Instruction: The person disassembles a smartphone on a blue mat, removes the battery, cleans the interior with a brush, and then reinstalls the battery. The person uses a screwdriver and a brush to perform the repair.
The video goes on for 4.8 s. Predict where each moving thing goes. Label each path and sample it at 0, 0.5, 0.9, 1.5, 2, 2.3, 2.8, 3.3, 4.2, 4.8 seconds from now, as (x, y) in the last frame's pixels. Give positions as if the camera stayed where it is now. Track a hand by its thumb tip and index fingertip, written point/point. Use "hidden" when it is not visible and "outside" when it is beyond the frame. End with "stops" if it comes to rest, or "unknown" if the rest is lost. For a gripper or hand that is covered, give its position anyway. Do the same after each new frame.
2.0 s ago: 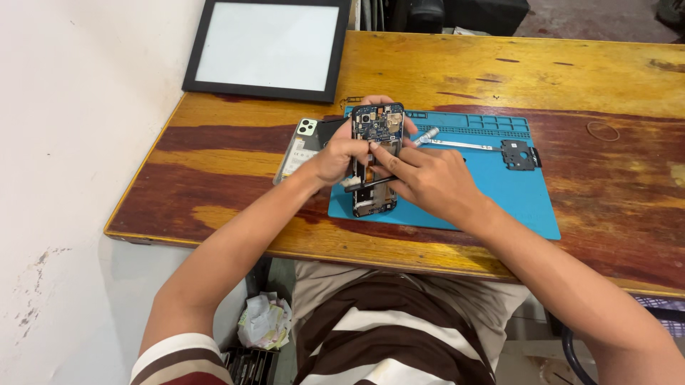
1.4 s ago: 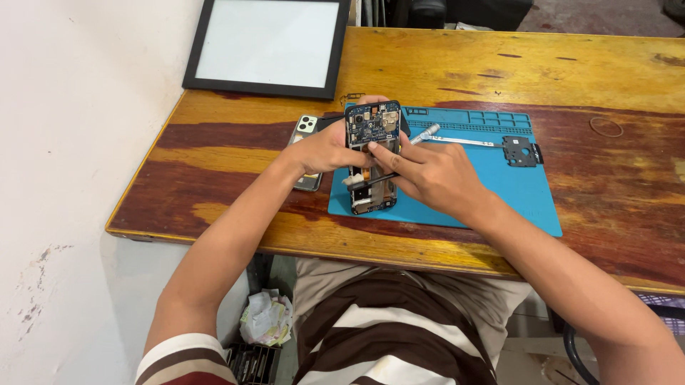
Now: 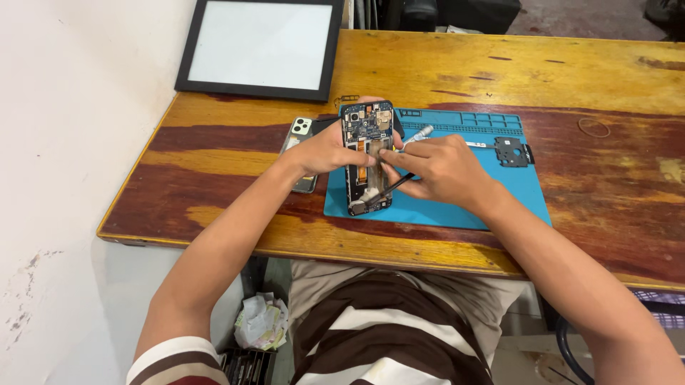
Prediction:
black cleaning brush: (398, 183) (407, 177) (395, 187) (381, 205) (424, 148) (437, 122) (447, 117) (451, 117) (451, 135) (446, 137)
left hand: (371, 165)/(391, 134) (359, 158)/(394, 135) (371, 163)/(392, 137) (368, 149)/(394, 132) (387, 143)/(396, 118) (391, 149)/(399, 131) (395, 146)/(399, 138) (391, 132)/(376, 98) (395, 138)/(386, 119) (393, 139)/(387, 123)
right hand: (392, 168)/(382, 155) (393, 178)/(386, 155) (383, 206)/(373, 166) (374, 223)/(355, 194) (402, 149)/(395, 139) (408, 127)/(403, 117) (410, 130)/(408, 125) (413, 125)/(413, 123) (412, 133)/(415, 128) (411, 136)/(417, 135)

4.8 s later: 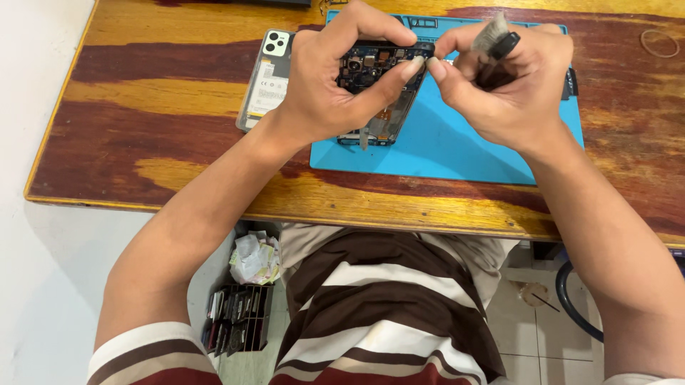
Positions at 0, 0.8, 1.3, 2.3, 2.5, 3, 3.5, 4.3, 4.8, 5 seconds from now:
black cleaning brush: (490, 62) (491, 60) (489, 60) (481, 49) (479, 52) (480, 52) (477, 53) (475, 50) (480, 40) (474, 48)
left hand: (412, 66)/(404, 40) (413, 68)/(407, 37) (408, 63)/(401, 36) (410, 51)/(396, 26) (410, 52)/(396, 25) (413, 48)/(399, 23) (412, 47)/(397, 24) (413, 49)/(400, 26) (413, 45)/(399, 20) (410, 42)/(396, 16)
right hand: (435, 61)/(444, 59) (440, 56)/(444, 53) (436, 55)/(440, 48) (433, 51)/(436, 50) (433, 52)/(435, 53) (435, 51)/(437, 51) (434, 51)/(437, 55) (433, 53)/(430, 46) stops

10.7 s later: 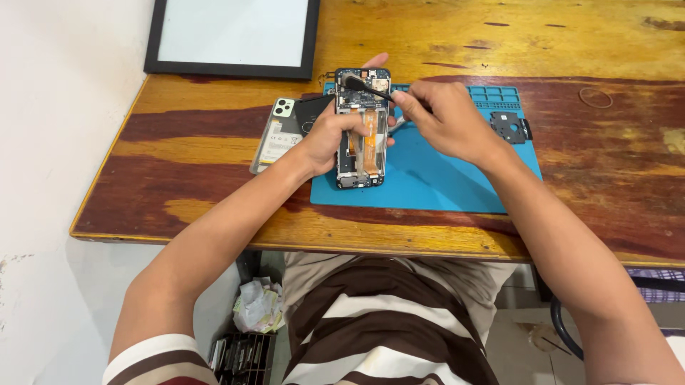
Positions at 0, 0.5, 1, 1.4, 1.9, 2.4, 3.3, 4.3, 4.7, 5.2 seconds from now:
black cleaning brush: (390, 97) (417, 88) (400, 137) (388, 146) (385, 149) (384, 151) (382, 164) (410, 100) (407, 98) (415, 90)
left hand: (365, 132)/(381, 57) (347, 130)/(378, 64) (375, 126)/(385, 91) (378, 126)/(388, 98) (376, 122)/(386, 95) (378, 121)/(388, 96) (357, 83)/(400, 94) (371, 131)/(385, 102) (369, 136)/(383, 114) (366, 139)/(388, 111)
right hand: (397, 96)/(417, 113) (427, 88)/(453, 108) (401, 138)/(390, 109) (394, 144)/(376, 109) (394, 147)/(377, 110) (386, 152)/(377, 111) (388, 169)/(378, 124) (384, 105)/(401, 95) (377, 119)/(377, 98) (379, 112)/(380, 107)

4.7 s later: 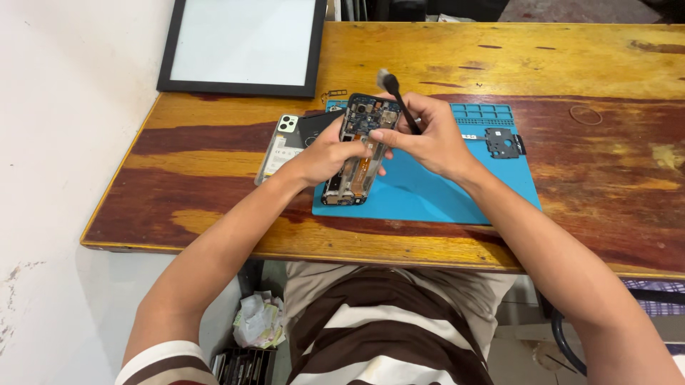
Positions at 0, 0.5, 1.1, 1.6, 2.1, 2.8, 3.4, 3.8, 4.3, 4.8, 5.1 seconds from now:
opened smartphone with exposed circuit board: (360, 150) (361, 150) (358, 146) (334, 130) (334, 130) (334, 128) (334, 128) (334, 128) (338, 129) (347, 135) (352, 135)
black cleaning brush: (407, 113) (415, 106) (394, 112) (387, 152) (354, 178) (359, 174) (373, 167) (380, 172) (408, 171) (419, 178) (419, 178)
left hand: (371, 149)/(384, 128) (368, 152)/(389, 126) (367, 137)/(386, 127) (297, 74)/(363, 82) (302, 72)/(360, 93) (300, 73)/(362, 86) (299, 72)/(363, 82) (304, 73)/(363, 82) (310, 75)/(367, 83) (304, 77)/(369, 81) (344, 109)/(371, 83)
right hand: (378, 133)/(378, 114) (381, 127)/(381, 122) (374, 129)/(384, 110) (381, 168)/(388, 155) (367, 181)/(351, 169) (369, 187)/(373, 175) (363, 179)/(388, 173) (376, 181)/(407, 176) (397, 158)/(411, 145) (350, 151)/(349, 117) (346, 159)/(349, 116)

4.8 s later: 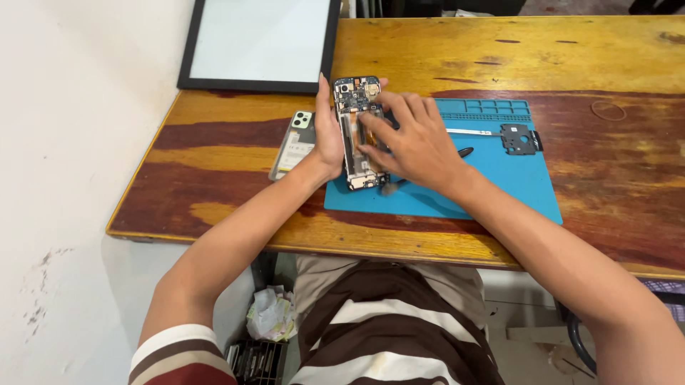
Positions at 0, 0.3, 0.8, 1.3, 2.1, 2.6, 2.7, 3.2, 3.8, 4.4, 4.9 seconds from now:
opened smartphone with exposed circuit board: (361, 133) (366, 132) (331, 106) (302, 93) (298, 88) (319, 102) (321, 106) (327, 109) (334, 112) stops
black phone back cover: (385, 118) (385, 118) (385, 118) (365, 120) (396, 98) (390, 104) stops
white phone battery with yellow edges: (382, 141) (382, 141) (382, 141) (382, 141) (382, 141) (378, 135) (375, 134) (384, 128) (389, 105) (392, 81) (359, 122)
left hand: (319, 75)/(384, 79) (358, 107)/(386, 81) (322, 93)/(353, 69) (287, 73)/(318, 38) (278, 57)/(311, 33) (303, 66)/(347, 50) (302, 69)/(351, 53) (341, 103)/(355, 61) (330, 105)/(360, 70) (325, 102)/(359, 69) (328, 91)/(361, 75)
right hand: (364, 148)/(363, 115) (360, 157)/(363, 114) (413, 106)/(411, 83) (384, 138)/(387, 94) (415, 117)/(424, 89) (383, 146)/(408, 121) (384, 157)/(407, 133) (389, 146)/(405, 130) (397, 80)/(401, 81) (404, 62)/(411, 53) (357, 112)/(358, 92)

